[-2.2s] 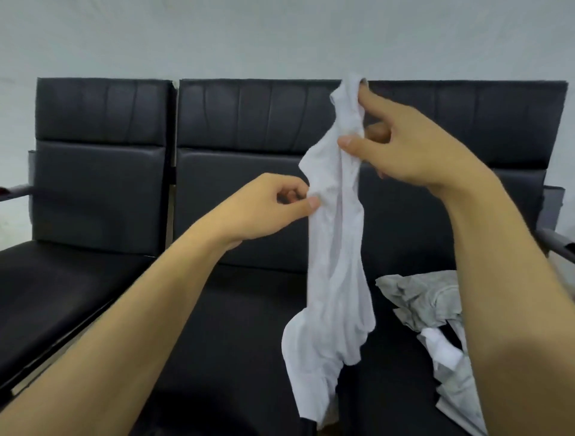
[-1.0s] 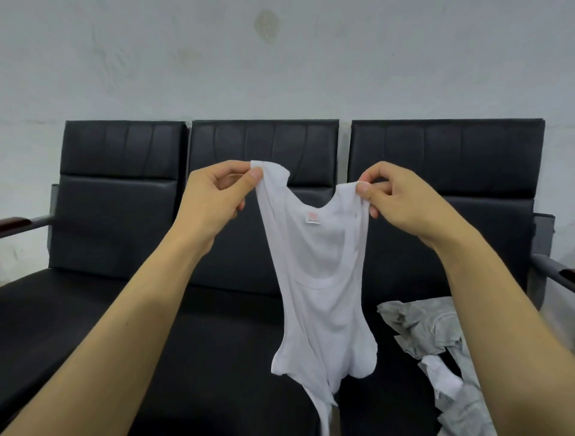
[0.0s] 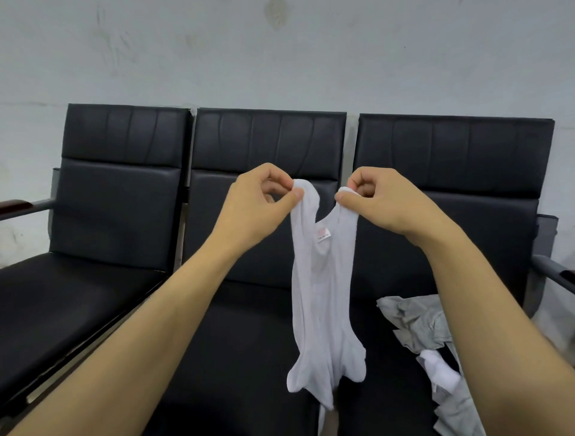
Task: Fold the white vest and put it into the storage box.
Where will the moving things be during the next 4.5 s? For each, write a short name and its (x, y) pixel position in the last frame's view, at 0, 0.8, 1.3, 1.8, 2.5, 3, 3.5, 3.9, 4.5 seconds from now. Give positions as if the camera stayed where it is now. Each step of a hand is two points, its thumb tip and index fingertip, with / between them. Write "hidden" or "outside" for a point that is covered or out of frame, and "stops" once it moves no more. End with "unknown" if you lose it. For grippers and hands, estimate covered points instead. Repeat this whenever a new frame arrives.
white vest: (323, 301) (324, 303) (324, 306) (329, 291) (332, 302) (295, 306) (277, 319) (268, 324) (285, 239)
left hand: (299, 189)/(291, 187) (312, 207)/(331, 200) (298, 216)/(329, 211) (333, 261)/(335, 227) (330, 187)/(323, 196) (280, 190)/(278, 195) (232, 200)/(234, 205) (232, 212)/(232, 218) (171, 146)/(152, 133)
right hand: (337, 193)/(348, 201) (326, 187)/(324, 202) (324, 212)/(322, 213) (343, 177)/(335, 177) (329, 172)/(331, 159) (303, 332)/(302, 321) (317, 351)/(330, 353) (310, 325)/(316, 330) (304, 175)/(304, 175)

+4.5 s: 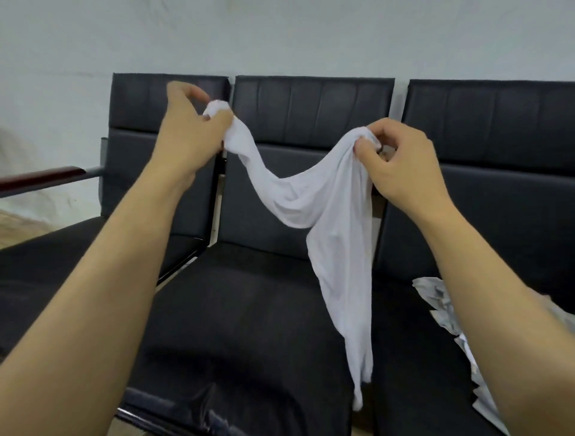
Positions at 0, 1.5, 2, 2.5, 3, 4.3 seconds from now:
white vest: (332, 207) (276, 288) (277, 292) (276, 296) (285, 295) (292, 175)
left hand: (223, 107)/(205, 92) (287, 195)/(290, 195) (290, 200)/(295, 198) (287, 206)/(291, 206) (304, 195)/(304, 201) outside
right hand: (358, 139)/(356, 139) (300, 194)/(302, 188) (306, 196)/(300, 186) (314, 223)/(305, 212) (315, 212)/(309, 214) (342, 148)/(352, 149)

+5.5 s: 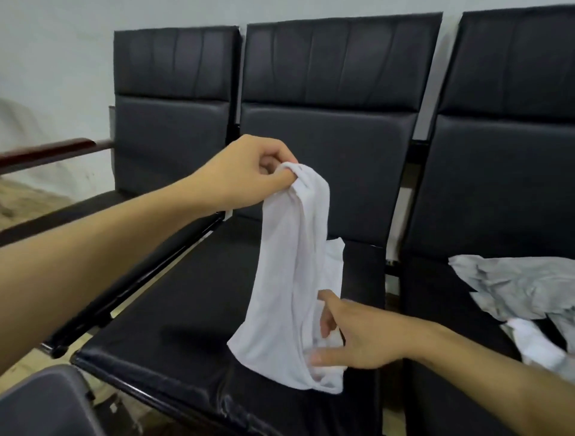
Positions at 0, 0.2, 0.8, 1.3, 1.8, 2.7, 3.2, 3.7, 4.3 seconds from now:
white vest: (289, 292) (291, 283) (286, 319) (294, 320) (285, 328) (281, 329) (281, 328) (283, 326) (277, 303)
left hand: (295, 173)/(302, 176) (295, 165)/(300, 169) (273, 236)/(272, 241) (269, 327)/(254, 355) (271, 346)/(250, 365) (239, 392)/(247, 352) (237, 404)/(252, 355) (235, 380)/(243, 356) (227, 311)/(247, 298)
right hand: (310, 362)/(306, 308) (289, 348)/(292, 334) (283, 385)/(313, 387) (305, 354)/(306, 364) (303, 353)/(277, 314) (310, 345)/(299, 313) (311, 395)/(301, 343) (324, 379)/(297, 366) (336, 295)/(332, 301)

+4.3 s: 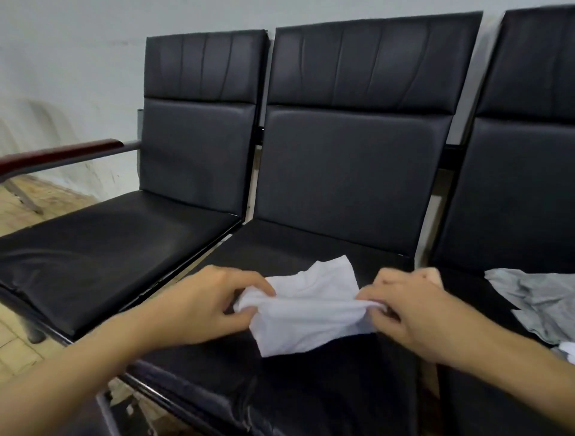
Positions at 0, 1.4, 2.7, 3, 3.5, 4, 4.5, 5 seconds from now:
white vest: (307, 308) (346, 343) (329, 363) (329, 366) (337, 355) (351, 365) (353, 354) (342, 314)
left hand: (254, 313)/(276, 301) (281, 343)/(287, 340) (305, 315)/(268, 310) (288, 321)/(280, 315) (327, 270)/(321, 260) (308, 386)/(312, 372) (282, 391)/(292, 380) (300, 273)/(300, 272)
right hand: (372, 302)/(366, 309) (391, 382)/(386, 378) outside/(356, 426) (360, 429)/(357, 425) outside/(366, 432) outside (402, 414)/(421, 413) (374, 271)/(378, 275)

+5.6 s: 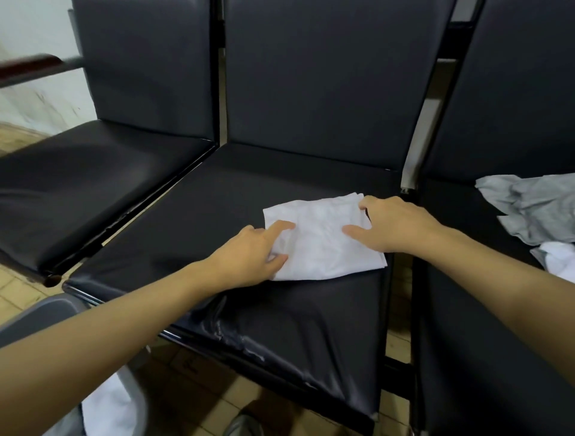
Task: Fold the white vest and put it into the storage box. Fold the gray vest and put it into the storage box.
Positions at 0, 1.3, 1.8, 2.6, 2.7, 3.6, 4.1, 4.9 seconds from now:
white vest: (323, 238) (251, 257) (259, 243) (61, 347) (12, 403) outside outside hidden
left hand: (285, 253)/(293, 224) (203, 244)/(204, 248) (219, 235)/(230, 213) outside outside outside (19, 363)/(40, 335) (497, 248)/(498, 231)
right hand: (344, 226)/(363, 207) (288, 240)/(297, 247) (283, 228)/(290, 237) (80, 325)/(92, 319) (12, 395)/(22, 381) outside (51, 407)/(23, 379) outside

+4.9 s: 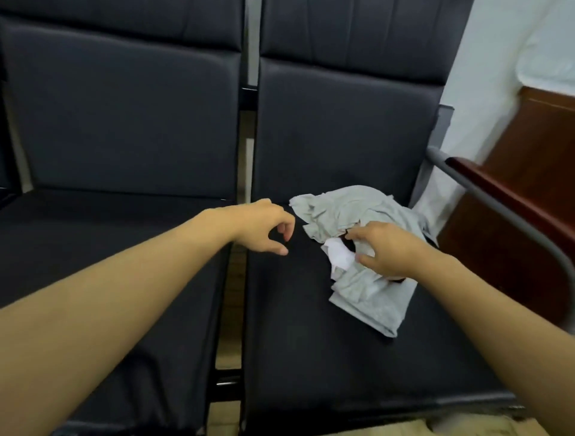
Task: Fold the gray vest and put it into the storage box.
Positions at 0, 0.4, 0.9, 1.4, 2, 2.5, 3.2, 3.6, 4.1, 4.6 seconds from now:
gray vest: (350, 209) (350, 209) (361, 208) (332, 194) (253, 184) (235, 215) (234, 226) (245, 237) (226, 225) (194, 220)
left hand: (289, 251)/(289, 239) (272, 276)/(277, 268) (235, 256)/(248, 245) (276, 186)/(275, 158) (140, 104)/(141, 113) (119, 108)/(124, 113) (159, 124)/(153, 128) (188, 144)/(191, 126) (118, 97)/(112, 101) (65, 26)/(59, 38)
right hand: (354, 257)/(345, 235) (345, 271)/(349, 253) (366, 205)/(385, 206) (288, 125)/(297, 146) (294, 169)/(296, 176) (239, 116)/(241, 134) (210, 175)/(213, 178) (181, 118)/(189, 140) (226, 164)/(223, 173) (195, 207)/(202, 221)

